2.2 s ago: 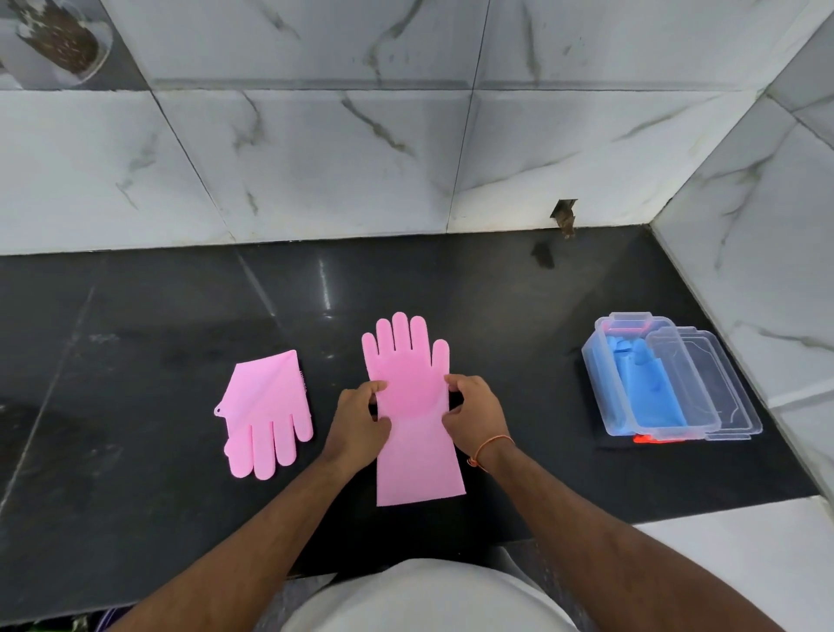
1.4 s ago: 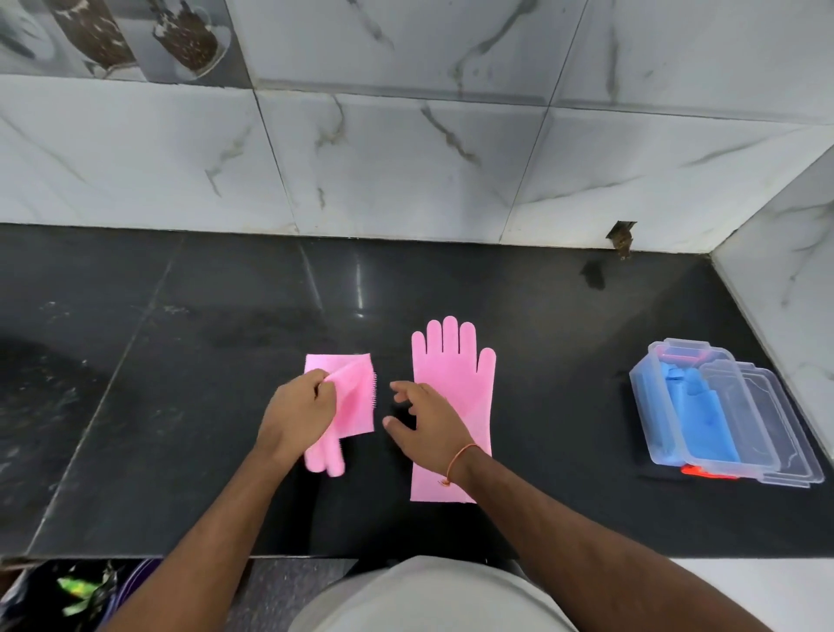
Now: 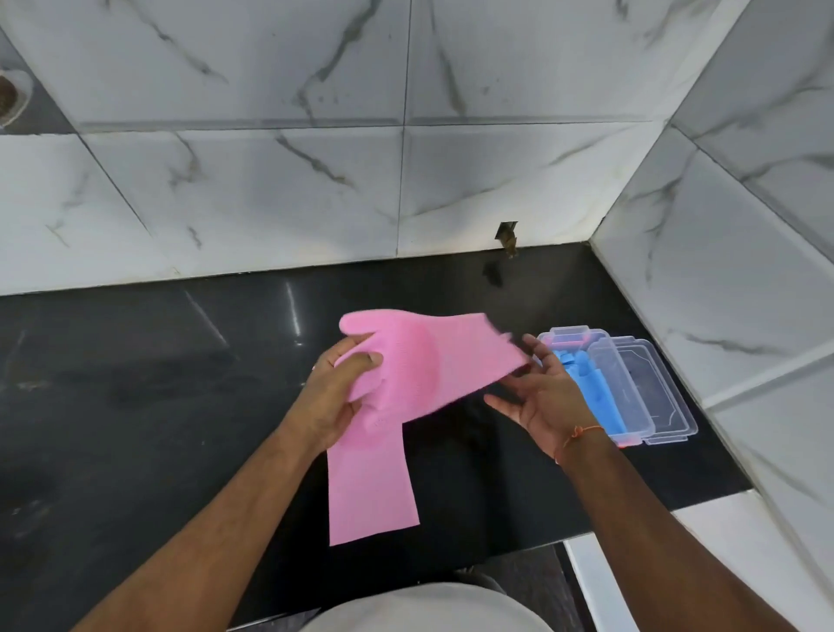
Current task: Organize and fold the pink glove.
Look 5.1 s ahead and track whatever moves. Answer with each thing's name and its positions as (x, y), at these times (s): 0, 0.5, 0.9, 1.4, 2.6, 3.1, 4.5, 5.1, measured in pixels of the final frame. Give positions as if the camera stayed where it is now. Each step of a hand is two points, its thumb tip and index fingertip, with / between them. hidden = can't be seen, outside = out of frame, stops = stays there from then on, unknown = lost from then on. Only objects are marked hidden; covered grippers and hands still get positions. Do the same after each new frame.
pink rubber glove: (424, 362) (444, 399) (467, 395) (471, 419) (456, 428) (477, 422) (373, 429) (366, 431)
left hand: (382, 361)/(390, 338) (446, 301)/(455, 300) (427, 314)/(428, 310) (372, 430)/(361, 388) (392, 426)/(373, 382) (475, 399)/(471, 372) (322, 363)/(326, 380) (308, 371)/(314, 381)
right hand: (509, 374)/(515, 337) (461, 406)/(449, 387) (485, 410)/(490, 396) (484, 385)/(501, 384) (429, 388)/(431, 355) (498, 455)/(515, 427) (384, 517)/(364, 495) (364, 524)/(347, 505)

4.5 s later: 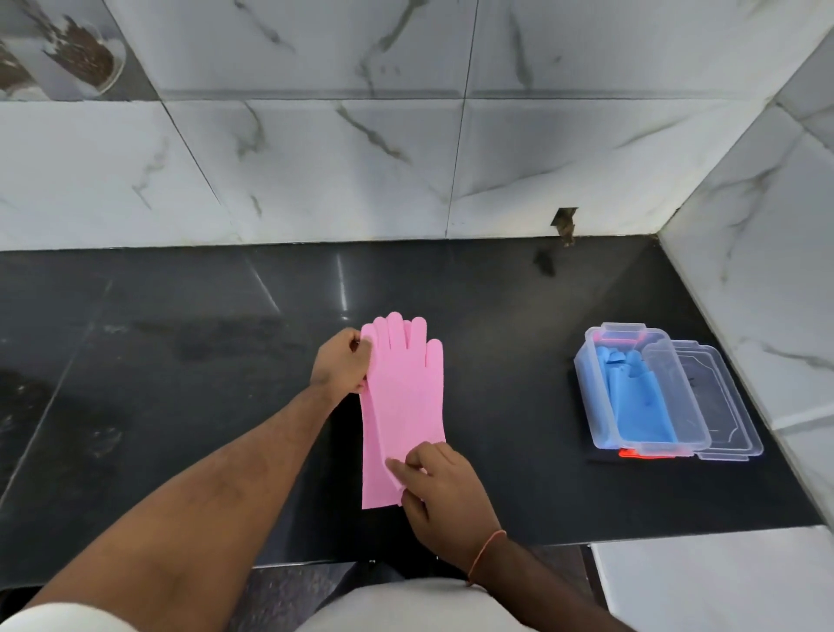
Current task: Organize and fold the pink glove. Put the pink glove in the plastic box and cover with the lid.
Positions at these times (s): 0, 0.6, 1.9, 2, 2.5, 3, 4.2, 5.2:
pink rubber glove: (370, 437) hidden hidden hidden hidden (361, 516) hidden hidden
pink rubber glove: (405, 404) (399, 405) (400, 438) (400, 447) (399, 452) (401, 446) (398, 406) (535, 362)
left hand: (362, 335)/(365, 352) (348, 342)/(353, 352) (367, 510)/(357, 516) (369, 517)/(355, 528) (373, 450)/(384, 430) (350, 472)/(357, 465) (373, 419)/(344, 391) (520, 361)/(517, 332)
right hand: (408, 488)/(391, 465) (388, 492)/(374, 473) (432, 500)/(444, 478) (431, 509)/(443, 495) (442, 478)/(429, 466) (439, 470)/(432, 465) (413, 412)/(444, 399) (558, 367)/(571, 352)

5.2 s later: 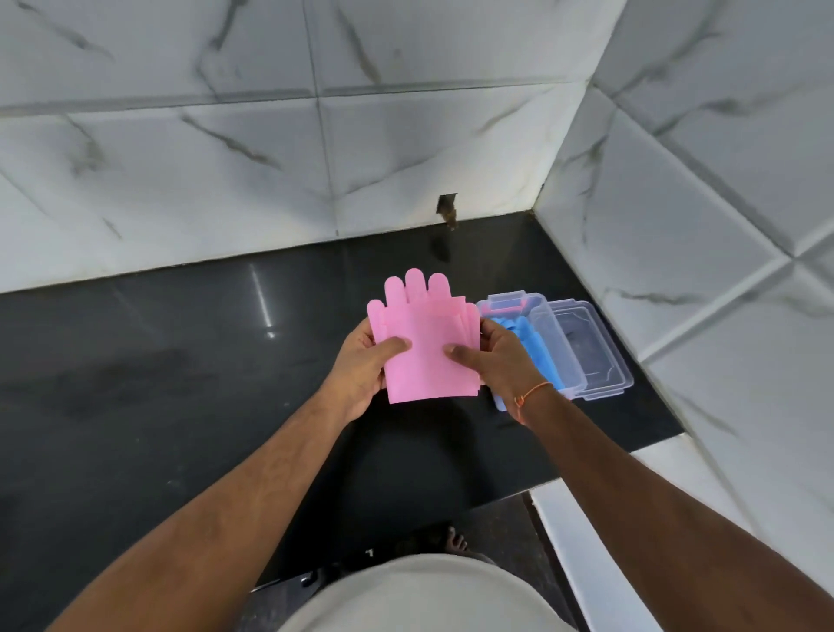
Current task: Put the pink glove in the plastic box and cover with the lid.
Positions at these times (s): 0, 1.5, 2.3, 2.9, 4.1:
pink rubber glove: (426, 343) (516, 352) (499, 357) (361, 369) (361, 369)
clear plastic box: (534, 345) (534, 345) (534, 345) (485, 344) (362, 376)
left hand: (410, 344)/(405, 318) (525, 331)/(539, 322) (503, 330)/(503, 334) (440, 306)/(449, 312) (289, 372)/(286, 365)
right hand: (443, 343)/(457, 327) (518, 360)/(514, 326) (503, 367)/(496, 339) (525, 349)/(534, 336) (416, 346)/(423, 328)

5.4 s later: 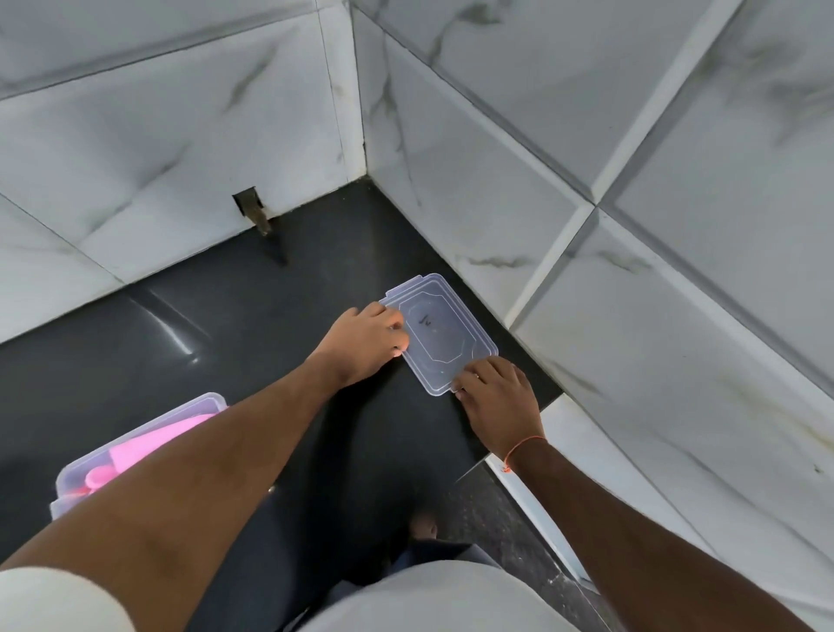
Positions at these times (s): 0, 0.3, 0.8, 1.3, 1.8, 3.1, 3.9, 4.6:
clear plastic box: (141, 456) (141, 456) (141, 456) (141, 456) (141, 456) (176, 481) (184, 471) (184, 471)
clear plastic lid: (439, 334) (411, 321) (264, 316) (104, 444) (165, 467) (176, 471) (179, 466) (179, 466)
left hand: (394, 344)/(398, 347) (370, 328)/(372, 327) (221, 331)/(202, 307) (21, 454)/(2, 431) (75, 473)/(58, 451) (78, 488)/(80, 469) (136, 455)/(112, 404) (148, 468)/(132, 422)
right hand: (464, 390)/(461, 387) (449, 373)/(446, 367) (316, 327)/(313, 326) (151, 398)/(135, 396) (212, 418)/(222, 407) (218, 416)/(240, 387) (171, 442)/(162, 392) (163, 458)/(158, 412)

